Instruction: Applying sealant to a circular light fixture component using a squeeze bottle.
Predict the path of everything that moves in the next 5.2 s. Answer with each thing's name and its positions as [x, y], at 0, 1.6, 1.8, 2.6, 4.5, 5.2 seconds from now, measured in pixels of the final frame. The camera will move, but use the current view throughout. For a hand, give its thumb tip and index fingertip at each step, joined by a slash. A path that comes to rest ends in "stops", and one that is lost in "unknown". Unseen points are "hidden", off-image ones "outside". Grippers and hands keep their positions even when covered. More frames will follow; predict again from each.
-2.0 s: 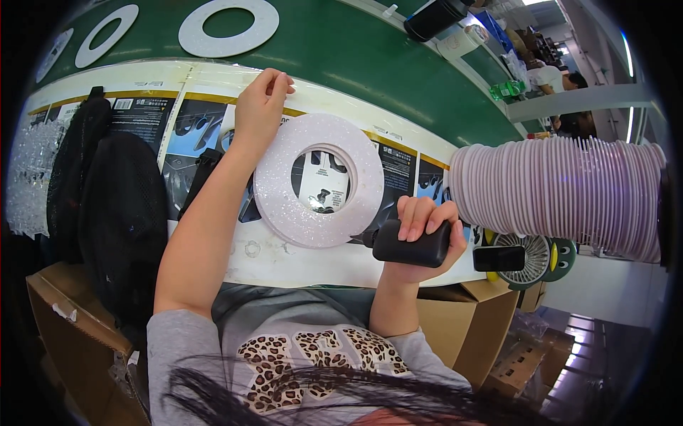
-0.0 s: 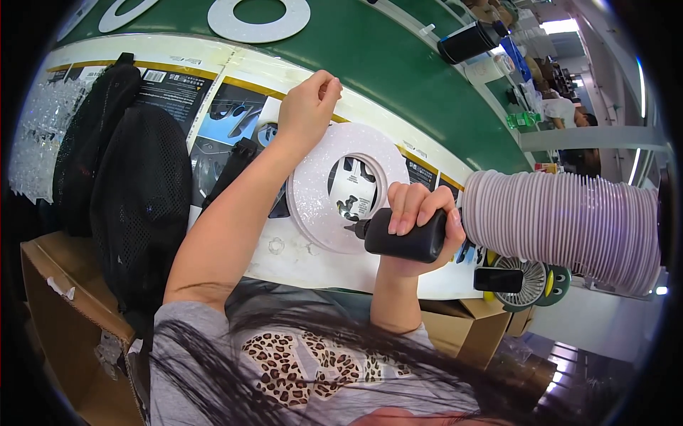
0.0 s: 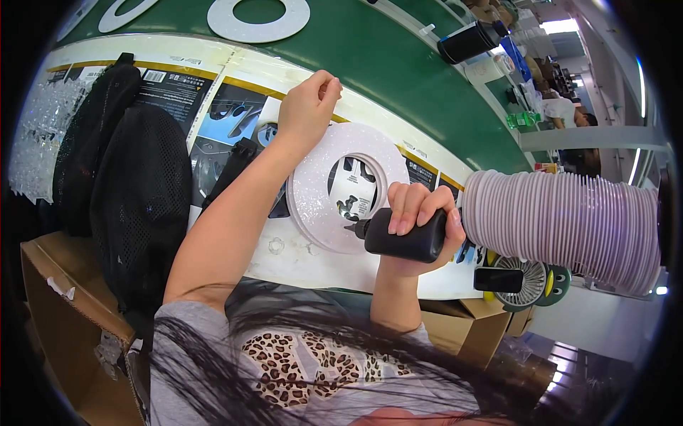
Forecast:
black squeeze bottle: hidden hidden [390, 255] [378, 232] [380, 199] [467, 196]

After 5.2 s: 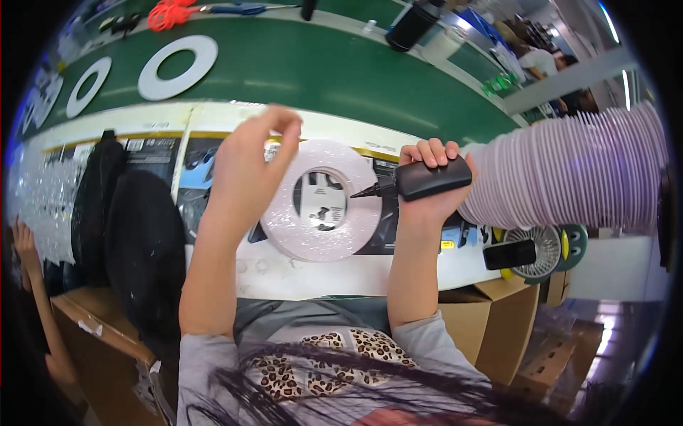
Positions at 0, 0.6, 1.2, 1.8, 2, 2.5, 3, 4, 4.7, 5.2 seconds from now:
black squeeze bottle: [431, 178] [438, 186] [431, 186] [391, 215] [384, 214] [383, 215] [416, 213] [404, 200] [422, 200] [411, 197]
white glittery ring: [321, 199] [331, 195] [344, 78] stops
left hand: [295, 136]/[291, 126] [318, 254]/[342, 219] [312, 136]/[313, 110] [305, 152]/[296, 131] stops
right hand: [467, 153]/[450, 160] [462, 167]/[455, 173] [465, 167]/[451, 170] [419, 179]/[389, 198] [408, 177]/[379, 198] [406, 178]/[377, 200] [455, 178]/[426, 193] [441, 170]/[413, 182] [460, 170]/[433, 181] [440, 158]/[415, 176]

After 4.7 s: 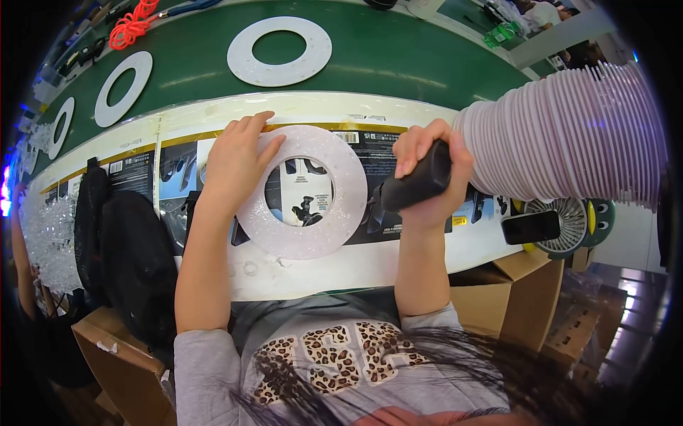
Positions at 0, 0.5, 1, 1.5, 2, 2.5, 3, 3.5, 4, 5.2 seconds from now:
black squeeze bottle: [415, 181] [403, 177] [402, 176] [417, 189] [385, 197] [380, 196] [395, 194] [420, 186] [399, 185] [401, 183]
white glittery ring: [300, 191] [300, 191] [300, 191] [301, 191] hidden hidden hidden [302, 197] [306, 208] [308, 213]
left hand: [279, 139]/[267, 116] [281, 139]/[269, 115] [289, 151]/[275, 112] [290, 157]/[282, 116] unknown
right hand: [461, 139]/[428, 155] [435, 125]/[406, 151] [433, 125]/[404, 151] [460, 139]/[429, 163] [421, 146]/[388, 172] [413, 148]/[381, 173] [433, 144]/[400, 170] [474, 150]/[437, 162] [448, 145]/[413, 163] [455, 146]/[418, 160]

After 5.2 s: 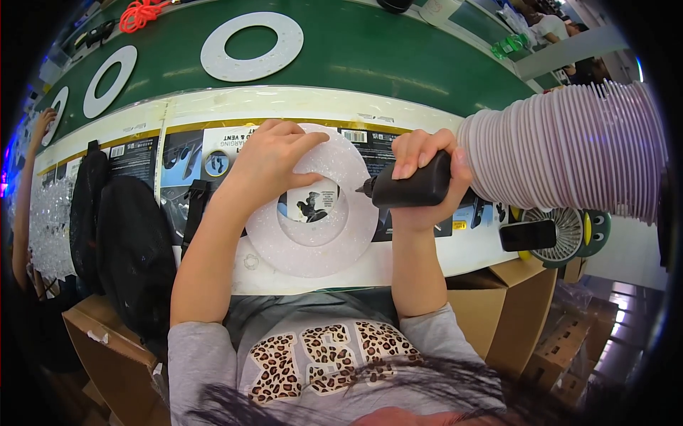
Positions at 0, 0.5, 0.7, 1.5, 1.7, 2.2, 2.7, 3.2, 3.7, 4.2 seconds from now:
black squeeze bottle: [410, 183] [405, 182] [405, 181] [425, 174] [421, 173] [419, 173] [431, 174] [421, 172] [420, 172] [428, 167]
right hand: [463, 150]/[427, 162] [455, 148]/[420, 161] [454, 147]/[418, 160] [476, 145]/[444, 152] [464, 140]/[434, 151] [463, 138]/[433, 151] [478, 145]/[449, 153] [461, 134]/[433, 149] [460, 133]/[431, 149] [472, 131]/[439, 141]

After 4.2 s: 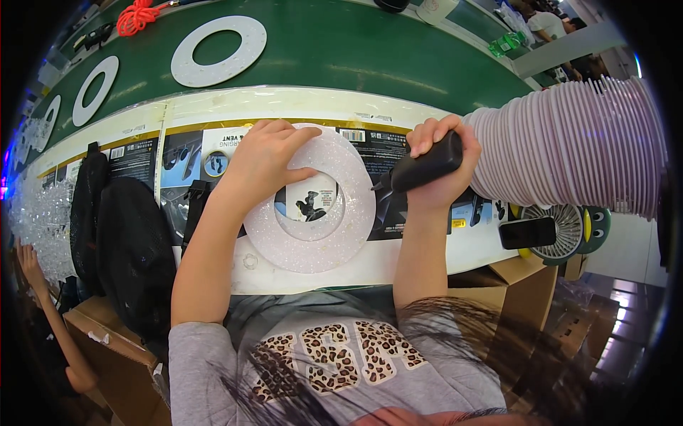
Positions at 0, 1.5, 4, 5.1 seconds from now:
black squeeze bottle: [426, 165] [362, 147] [382, 135] [386, 138]
left hand: [309, 171]/[316, 133] [328, 167]/[331, 115] [242, 91]/[259, 88] unknown
right hand: [469, 128]/[436, 139] [352, 151]/[371, 117] [384, 122]/[385, 113] [384, 125]/[388, 111]

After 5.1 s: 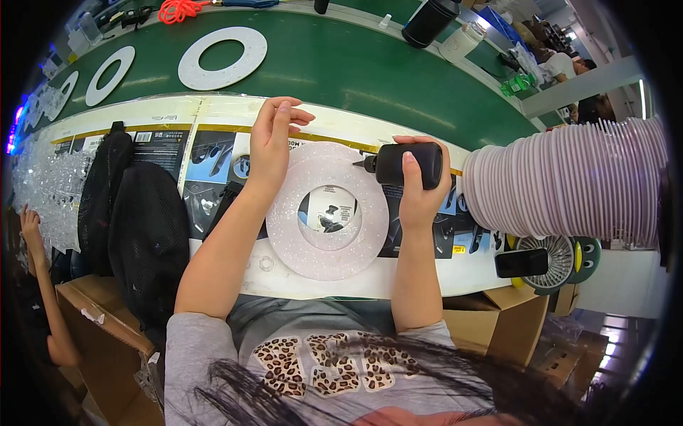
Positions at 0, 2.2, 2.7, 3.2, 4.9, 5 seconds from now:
black squeeze bottle: [408, 165] [402, 171] [404, 171] [410, 172] [391, 170] [392, 170]
right hand: [408, 153]/[412, 141] [401, 158]/[404, 146] [402, 158]/[406, 146] [408, 159]/[412, 146] [391, 157]/[394, 144] unknown

